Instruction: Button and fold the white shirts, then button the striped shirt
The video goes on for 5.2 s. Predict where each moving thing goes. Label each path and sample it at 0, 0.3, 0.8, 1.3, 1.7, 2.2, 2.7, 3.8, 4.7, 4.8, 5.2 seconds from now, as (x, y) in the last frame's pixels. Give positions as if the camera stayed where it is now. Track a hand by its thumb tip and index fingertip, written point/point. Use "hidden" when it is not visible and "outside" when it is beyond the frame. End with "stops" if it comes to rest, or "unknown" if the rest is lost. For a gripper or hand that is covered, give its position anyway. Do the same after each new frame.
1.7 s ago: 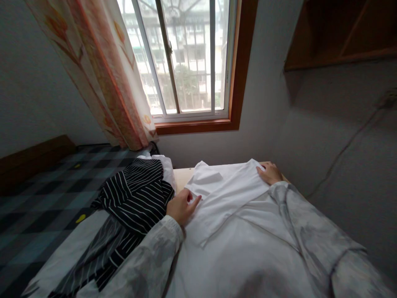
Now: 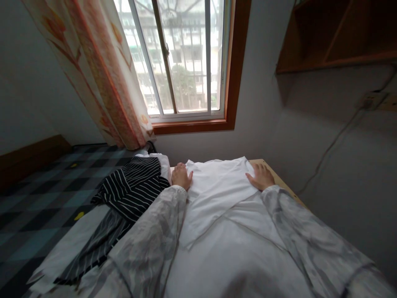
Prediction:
white long-sleeved shirt: (226, 213) (224, 211) (226, 211) (226, 212) (225, 212) (225, 214) (225, 212) (228, 215) (230, 218) (231, 220) (229, 222)
left hand: (192, 172)/(188, 165) (204, 177)/(198, 168) (199, 173)/(191, 166) (196, 173)/(188, 167) (188, 173)/(185, 175) (186, 175)/(183, 178) (189, 182)/(183, 182) (219, 219)/(219, 207) (236, 224)/(236, 222) (237, 227)/(236, 225) (221, 215)/(218, 210)
right hand: (247, 173)/(250, 164) (236, 179)/(236, 169) (242, 169)/(247, 161) (241, 165)/(246, 159) (247, 171)/(249, 163) (256, 179)/(255, 171) (265, 181)/(266, 182) (269, 224)/(268, 214) (285, 253)/(277, 250) (287, 260)/(281, 260) (278, 244)/(276, 236)

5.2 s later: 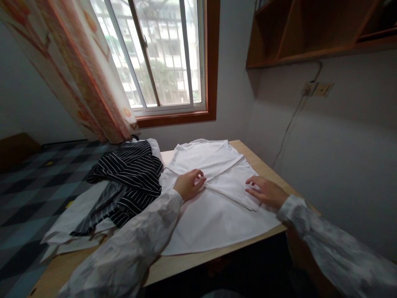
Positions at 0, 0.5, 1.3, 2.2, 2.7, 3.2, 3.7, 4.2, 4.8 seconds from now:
white long-sleeved shirt: (212, 184) (210, 184) (210, 185) (213, 184) (214, 184) (227, 177) (229, 179) (224, 169) (218, 165)
left hand: (205, 179)/(203, 178) (188, 185)/(184, 190) (190, 201)/(177, 200) (175, 166)/(171, 171) (189, 165)/(184, 169) unknown
right hand: (246, 190)/(246, 187) (243, 186)/(250, 191) (243, 186)/(247, 185) (228, 173)/(225, 162) (209, 181)/(205, 170) (215, 165)/(211, 172) (213, 184)/(214, 175) (205, 174)/(204, 166) (201, 164)/(201, 158)

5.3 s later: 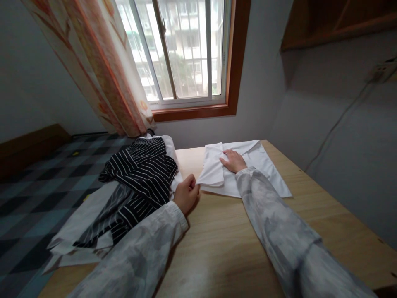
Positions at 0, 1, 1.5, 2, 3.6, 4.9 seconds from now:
white long-sleeved shirt: (239, 166) (238, 170) (239, 170) (230, 178) (234, 185) (239, 185)
left hand: (197, 185)/(193, 190) (206, 187)/(198, 197) (206, 185)/(200, 188) unknown
right hand: (221, 158)/(223, 153) (253, 158)/(262, 155) (265, 164)/(269, 163) (267, 193)/(267, 192) (293, 162)/(300, 168) (299, 164)/(297, 157)

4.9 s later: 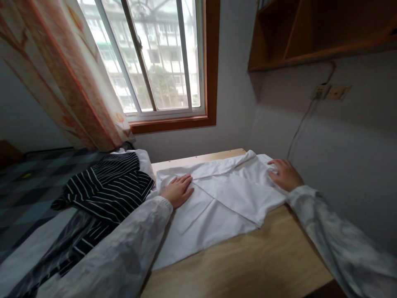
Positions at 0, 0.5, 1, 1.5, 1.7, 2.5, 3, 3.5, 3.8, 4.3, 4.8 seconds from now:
white long-sleeved shirt: (218, 197) (215, 198) (216, 201) (215, 203) (216, 201) (217, 199) (216, 199) (218, 192) (217, 188) (217, 185) (219, 185)
left hand: (192, 188)/(194, 180) (177, 181)/(178, 181) (176, 180)/(176, 181) (180, 186)/(178, 187) (179, 182)/(179, 179) (185, 186)/(181, 178) (171, 262)/(185, 225) (172, 225)/(175, 224) (172, 207)/(174, 211) (170, 218)/(171, 219) (169, 195)/(167, 197)
right hand: (270, 171)/(267, 165) (252, 160)/(249, 158) (256, 161)/(255, 161) (255, 158)/(251, 154) (245, 164)/(241, 157) (227, 179)/(223, 171) (264, 231)/(248, 207) (264, 206)/(257, 205) (252, 189)/(256, 195) (248, 186)/(253, 191) (247, 182)/(252, 186)

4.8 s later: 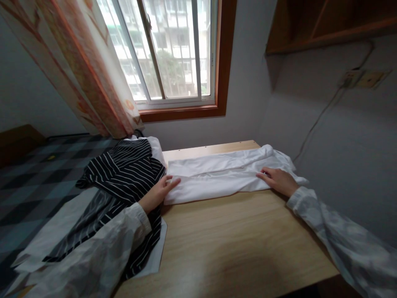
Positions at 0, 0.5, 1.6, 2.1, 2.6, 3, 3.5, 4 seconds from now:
left hand: (180, 180)/(178, 183) (172, 179)/(170, 185) (170, 179)/(165, 184) (186, 177)/(182, 174) (199, 175)/(198, 174) (191, 171)/(190, 172) (185, 181)/(178, 180) (179, 173)/(174, 176)
right hand: (257, 173)/(262, 177) (274, 172)/(277, 176) (272, 175)/(280, 177) (245, 169)/(238, 165) (242, 166)/(235, 163) (246, 164)/(234, 160) (247, 172)/(248, 172) (245, 169)/(248, 172)

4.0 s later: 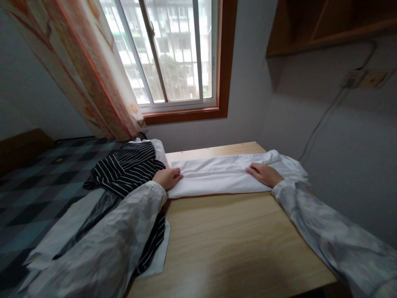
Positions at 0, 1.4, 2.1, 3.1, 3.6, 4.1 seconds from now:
left hand: (182, 175)/(177, 178) (207, 184)/(207, 172) stops
right hand: (247, 170)/(251, 173) (287, 173)/(288, 173) (292, 169)/(291, 164) unknown

